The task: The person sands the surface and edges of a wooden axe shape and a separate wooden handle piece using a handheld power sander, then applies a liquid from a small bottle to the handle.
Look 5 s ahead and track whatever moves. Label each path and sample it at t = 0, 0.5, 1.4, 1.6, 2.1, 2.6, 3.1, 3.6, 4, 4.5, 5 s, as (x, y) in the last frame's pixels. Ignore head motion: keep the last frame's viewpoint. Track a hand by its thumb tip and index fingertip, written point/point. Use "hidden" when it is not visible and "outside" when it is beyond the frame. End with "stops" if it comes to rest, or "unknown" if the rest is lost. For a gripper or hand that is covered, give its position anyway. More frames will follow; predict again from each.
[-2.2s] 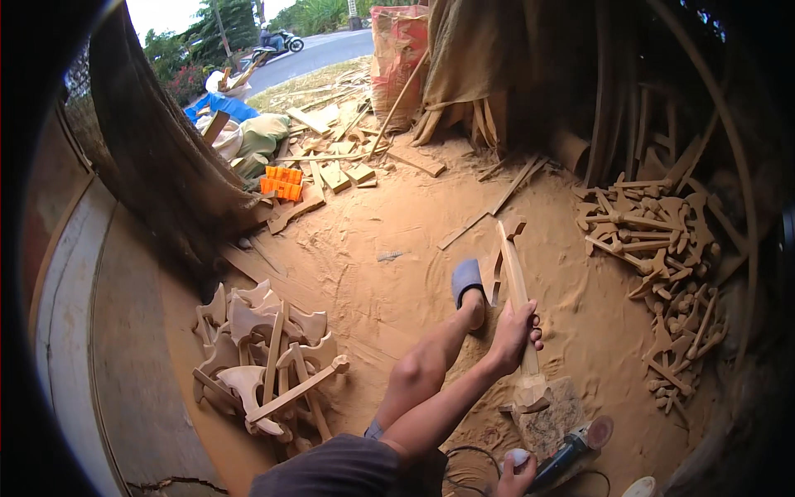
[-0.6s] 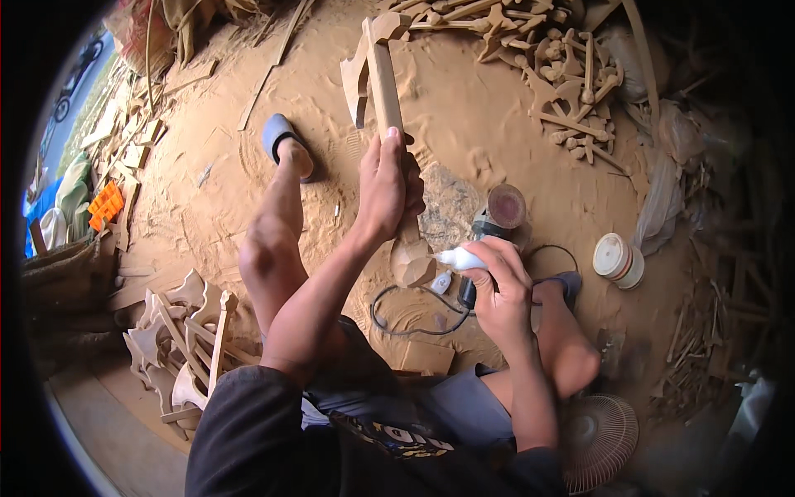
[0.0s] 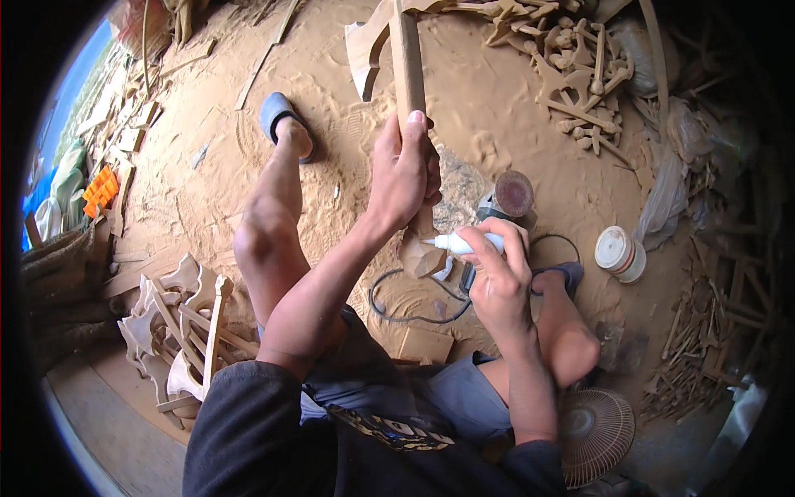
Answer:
wooden axe: (410, 106) (408, 106) (385, 111) (382, 115) (380, 124) (403, 111) (395, 113) (392, 118) (390, 122) (381, 128) (361, 142)
small white glue bottle: (463, 244) (463, 243) (469, 261) (471, 263) (488, 257) (480, 241) (481, 250) (482, 263) (478, 254) (484, 267) (485, 253)
left hand: (417, 112)/(431, 131) (416, 111)/(430, 131) (390, 101)/(406, 122) (383, 103)/(401, 122) (376, 109)/(398, 123) (403, 104)/(424, 126) (394, 103)/(417, 123) (388, 104)/(409, 121) (389, 105)/(410, 122) (372, 108)/(396, 123) (358, 126)/(370, 137)
right hand: (477, 260)/(462, 231) (480, 260)/(461, 229) (496, 273)/(470, 248) (489, 280)/(474, 249) (501, 266)/(495, 241) (496, 253)/(485, 227) (495, 261)/(485, 235) (500, 272)/(489, 248) (498, 265)/(487, 238) (504, 282)/(491, 252) (476, 262)/(481, 239)

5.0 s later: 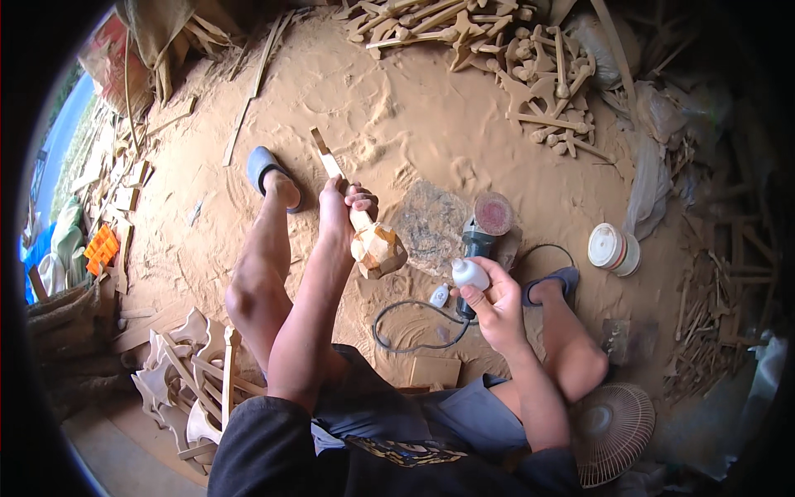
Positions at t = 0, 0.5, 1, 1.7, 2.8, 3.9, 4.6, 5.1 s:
wooden axe: (343, 189) (299, 168) (283, 176) (304, 163) (377, 203) (402, 212) (411, 219) (412, 215)
small white glue bottle: (470, 275) (392, 307) (376, 293) stops
teal angle grinder with sanding disc: (478, 250) (478, 250) (478, 250) (476, 268) (523, 313) (485, 321) (485, 317) (484, 314)
left hand: (339, 173)/(350, 183) (314, 157)/(319, 168) (305, 159)/(309, 169) (353, 173)/(339, 167) (398, 186)/(391, 196) (433, 200)/(431, 207) (441, 210)/(443, 225) (446, 212)/(435, 221)
right hand: (462, 285)/(465, 262) (387, 314)/(390, 302) (396, 321)/(400, 306) (460, 310)/(485, 297) (522, 297)/(545, 290) (465, 311)/(503, 302) (469, 306)/(505, 294) (467, 306)/(505, 294)

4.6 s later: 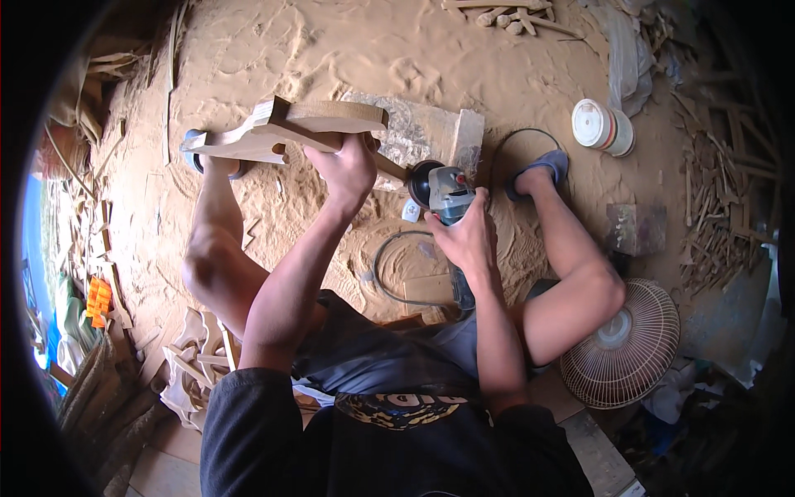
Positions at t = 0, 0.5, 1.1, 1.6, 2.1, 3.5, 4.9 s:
wooden axe: (317, 139) (317, 135) (317, 127) (317, 120) (300, 132) (298, 134) (292, 136)
left hand: (350, 116)/(357, 132) (356, 117)/(346, 131) (352, 113)/(354, 123) (357, 108)/(355, 113) (313, 113)/(307, 127) (311, 114)/(308, 126) (295, 115)/(302, 124)

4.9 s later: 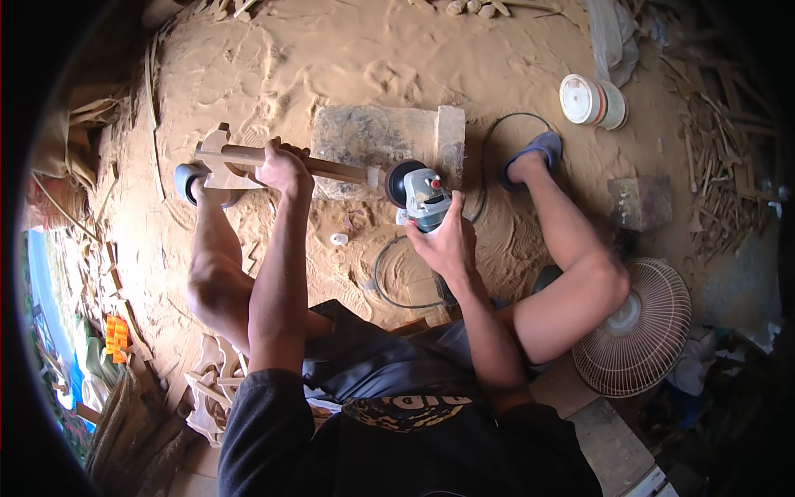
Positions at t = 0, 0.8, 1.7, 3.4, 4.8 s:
wooden axe: (273, 160) (284, 172) (283, 170) (294, 200) (255, 168)
left hand: (274, 140)/(282, 148) (274, 152)/(277, 163) (277, 152)/(279, 165) (286, 197)/(288, 191) (256, 156)/(249, 160)
right hand: (414, 222)/(459, 192) (419, 219)/(463, 191) (412, 218)/(456, 190) (404, 224)/(445, 192) (403, 238)/(443, 203)

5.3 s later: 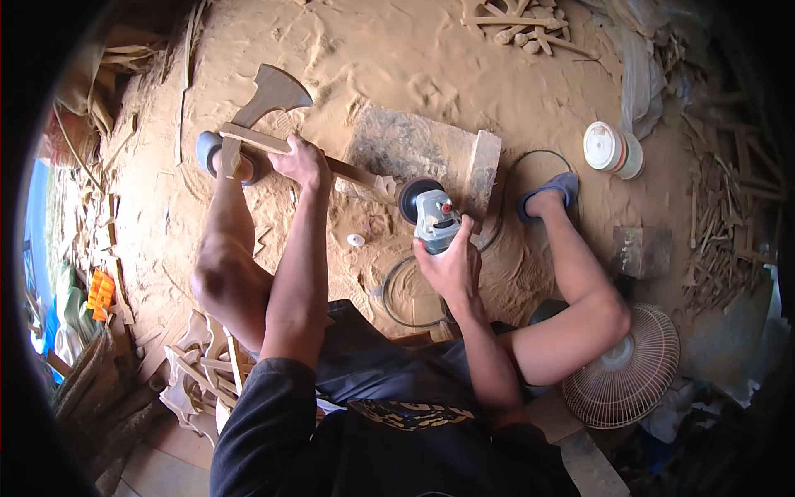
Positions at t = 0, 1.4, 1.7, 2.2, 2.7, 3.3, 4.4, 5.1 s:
wooden axe: (289, 148) (298, 179) (299, 180) (299, 182) (300, 178) (298, 174) (305, 158) (309, 156)
teal angle grinder with sanding disc: (440, 242) (432, 221) (440, 221) (441, 207) (444, 201) (442, 220) (445, 231) (443, 233)
left hand: (294, 136)/(286, 139) (297, 166)/(301, 175) (297, 167)/(301, 180) (297, 168)/(300, 182) (295, 168)/(298, 182) (297, 160)/(302, 176) (299, 139)/(303, 148) (303, 137)/(305, 148)
right hand: (421, 243)/(464, 215) (406, 218)/(452, 189) (416, 213)/(451, 195) (415, 196)/(447, 176) (418, 191)/(449, 171) (420, 219)/(463, 188) (423, 231)/(470, 201) (422, 235)/(466, 206)

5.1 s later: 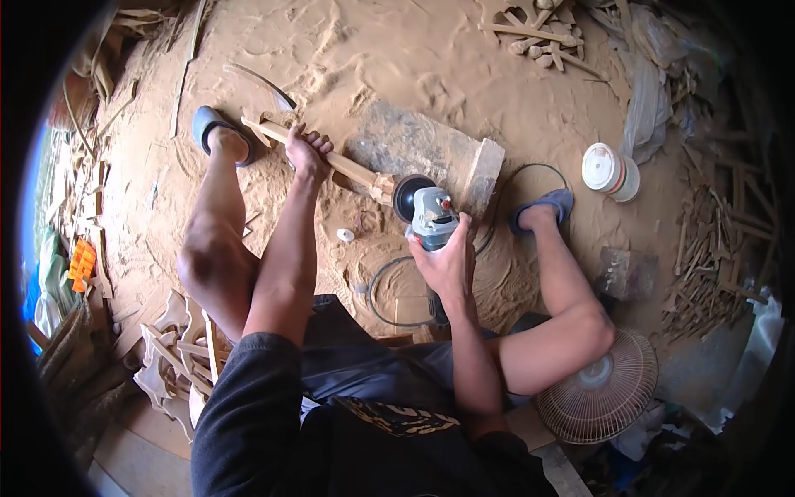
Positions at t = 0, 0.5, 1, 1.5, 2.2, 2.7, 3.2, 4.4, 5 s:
wooden axe: (306, 144) (304, 131) (303, 132) (305, 126) (312, 125) (316, 123) (317, 123) (329, 120) (321, 123)
teal angle grinder with sanding disc: (436, 239) (439, 235) (443, 234) (438, 237) (444, 238) (434, 245) (445, 241) (455, 236) (447, 234)
left hand: (302, 124)/(303, 135) (306, 113)/(305, 130) (307, 112)/(308, 127) (314, 105)/(315, 123) (316, 110)/(314, 126) (322, 105)/(322, 114) (323, 104)/(324, 117) (340, 107)/(336, 124) (333, 109)/(329, 130)
right hand: (414, 239)/(462, 213) (421, 232)/(468, 210) (423, 231)/(471, 211) (418, 235)/(457, 218) (423, 237)/(470, 215) (415, 246)/(461, 221) (424, 244)/(472, 222) (435, 235)/(473, 217) (426, 230)/(471, 217)

